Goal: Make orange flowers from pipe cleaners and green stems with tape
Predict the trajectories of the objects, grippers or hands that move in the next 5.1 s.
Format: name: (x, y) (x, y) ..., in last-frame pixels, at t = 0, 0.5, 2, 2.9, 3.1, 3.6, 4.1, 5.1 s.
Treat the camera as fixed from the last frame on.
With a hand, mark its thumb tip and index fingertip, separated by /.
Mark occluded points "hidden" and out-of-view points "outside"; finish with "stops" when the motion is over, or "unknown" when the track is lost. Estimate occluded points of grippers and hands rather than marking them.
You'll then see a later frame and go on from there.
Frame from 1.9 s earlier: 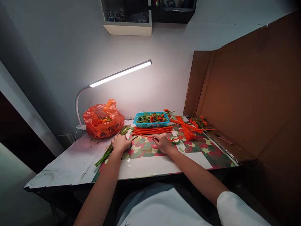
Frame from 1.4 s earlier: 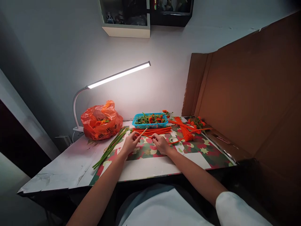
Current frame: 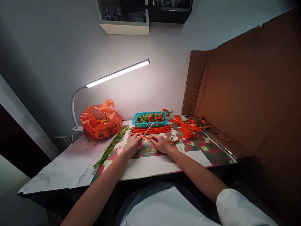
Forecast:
thin wooden stick: (147, 131) (150, 128) (152, 143) (157, 131) (153, 128) (156, 127) (155, 129) (155, 130)
orange pipe cleaner: (176, 141) (176, 140) (181, 135) (181, 136) (182, 136) (183, 139) (189, 139) (189, 138)
left hand: (145, 135)/(142, 136) (146, 136)/(145, 135) (152, 145)/(150, 144) (149, 137)/(148, 143) (148, 134)/(147, 140) (149, 134)/(149, 140) (151, 140)/(153, 145) (152, 139)/(153, 146)
right hand: (151, 140)/(151, 143) (151, 140)/(152, 143) (152, 143)/(153, 146) (151, 137)/(151, 140) (150, 136)/(149, 139) (150, 133)/(152, 137) (149, 137)/(151, 140) (149, 139)/(151, 141)

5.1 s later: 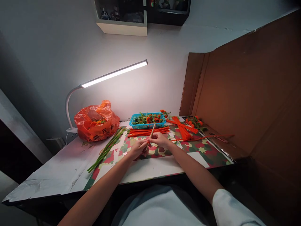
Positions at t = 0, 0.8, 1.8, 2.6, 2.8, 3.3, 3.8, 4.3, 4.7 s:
thin wooden stick: (152, 131) (152, 131) (151, 141) (148, 119) (151, 120) (152, 139) (152, 125) (156, 127) (157, 130)
orange pipe cleaner: (186, 140) (185, 140) (190, 140) (179, 131) (179, 133) (178, 135) (179, 131) (181, 133) (182, 134)
left hand: (150, 141)/(150, 148) (147, 138)/(146, 142) (149, 141)/(144, 145) (144, 124)/(144, 130) (145, 127)/(144, 133) (150, 141)/(147, 146) (145, 129)/(145, 135) (148, 131)/(146, 137) (149, 133)/(148, 139)
right hand: (146, 141)/(148, 143) (147, 138)/(149, 140) (150, 140)/(151, 141) (148, 125)/(151, 132) (148, 126)/(153, 132) (149, 137)/(157, 138) (148, 129)/(153, 134) (150, 132)/(155, 134) (151, 136)/(154, 137)

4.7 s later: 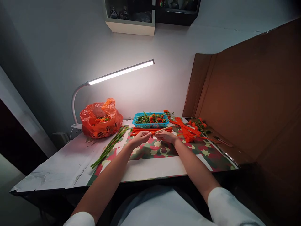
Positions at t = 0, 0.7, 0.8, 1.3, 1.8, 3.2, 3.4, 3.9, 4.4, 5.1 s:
thin wooden stick: (161, 131) (163, 144) (163, 144) (155, 123) (157, 124) (153, 133) (153, 131) (156, 126) (153, 125) (155, 140)
orange pipe cleaner: (185, 136) (184, 136) (184, 136) (183, 134) (185, 135) (186, 131) (185, 134) (186, 143) stops
left hand: (152, 133)/(151, 139) (154, 143)/(150, 149) (153, 143)/(150, 148) (149, 128)/(148, 133) (148, 127)/(146, 134) (151, 135)/(145, 140) (150, 132)/(145, 138) (148, 129)/(146, 135) (147, 128)/(144, 133) (151, 138)/(144, 141)
right hand: (154, 135)/(157, 137) (156, 140)/(161, 141) (154, 140)/(160, 141) (151, 129)/(156, 133) (152, 132)/(157, 134) (151, 132)/(151, 135) (151, 132)/(150, 133) (150, 132)/(148, 132) (150, 130)/(149, 132) (152, 141)/(153, 141)

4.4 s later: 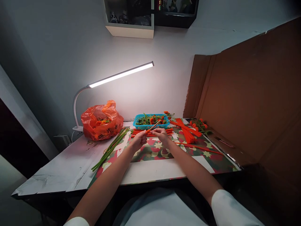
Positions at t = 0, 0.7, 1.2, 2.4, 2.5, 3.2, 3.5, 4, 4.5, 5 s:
thin wooden stick: (154, 126) (156, 141) (155, 137) (154, 129) (154, 128) (156, 143) (155, 138) (152, 133) (153, 127) (158, 142)
orange pipe cleaner: (186, 145) (186, 143) (186, 140) (182, 138) (182, 138) (184, 140) (183, 137) (180, 134) (179, 137) (179, 137)
left hand: (147, 130)/(145, 135) (152, 140)/(144, 142) (150, 137)/(144, 141) (149, 132)/(146, 138) (148, 132)/(146, 138) (152, 144)/(145, 147) (151, 140)/(146, 145) (150, 134)/(144, 140) (148, 131)/(144, 137) (151, 141)/(144, 146)
right hand: (150, 132)/(150, 133) (153, 142)/(154, 142) (151, 135)/(152, 138) (151, 133)/(150, 135) (151, 132)/(150, 134) (151, 142)/(154, 142) (150, 136)/(153, 139) (151, 134)/(153, 137) (150, 133)/(149, 134) (151, 142)/(153, 142)

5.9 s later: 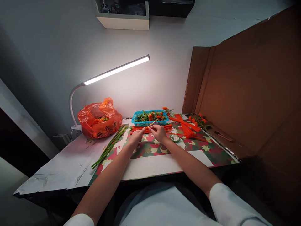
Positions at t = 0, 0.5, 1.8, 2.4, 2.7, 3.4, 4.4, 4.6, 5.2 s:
thin wooden stick: (151, 124) (153, 128) (150, 131) (150, 125) (153, 134) (151, 135) (151, 126) (153, 129) (153, 138)
left hand: (146, 127)/(141, 134) (148, 131)/(143, 137) (147, 131)/(140, 138) (145, 128)/(140, 135) (148, 135)/(141, 139) (149, 135)/(141, 140) (145, 128)/(140, 135) (147, 131)/(140, 137) (149, 138)/(141, 141)
right hand: (149, 128)/(148, 130) (149, 133)/(149, 135) (150, 133)/(149, 134) (148, 131)/(147, 131) (150, 136)/(151, 137) (151, 131)/(152, 135) (149, 130)/(148, 131) (150, 134)/(150, 135) (151, 138)/(153, 138)

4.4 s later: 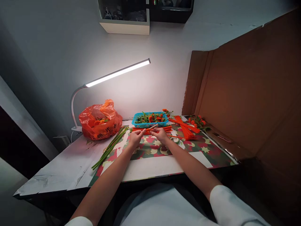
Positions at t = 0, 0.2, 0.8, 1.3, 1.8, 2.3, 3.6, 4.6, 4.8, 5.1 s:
thin wooden stick: (151, 127) (153, 130) (153, 139) (152, 135) (150, 130) (153, 133) (152, 127) (154, 127) stops
left hand: (145, 129)/(140, 137) (147, 132)/(141, 138) (149, 140)/(141, 142) (150, 135)/(142, 141) (146, 131)/(139, 138) (147, 133)/(141, 139) (147, 129)/(142, 138) (148, 129)/(143, 138) stops
right hand: (149, 132)/(148, 133) (150, 136)/(150, 136) (151, 139)/(152, 139) (151, 133)/(153, 136) (150, 133)/(148, 132) (150, 136)/(150, 136) (152, 128)/(152, 130) (152, 129)/(152, 130) (153, 128)/(155, 131) (154, 128)/(157, 131)

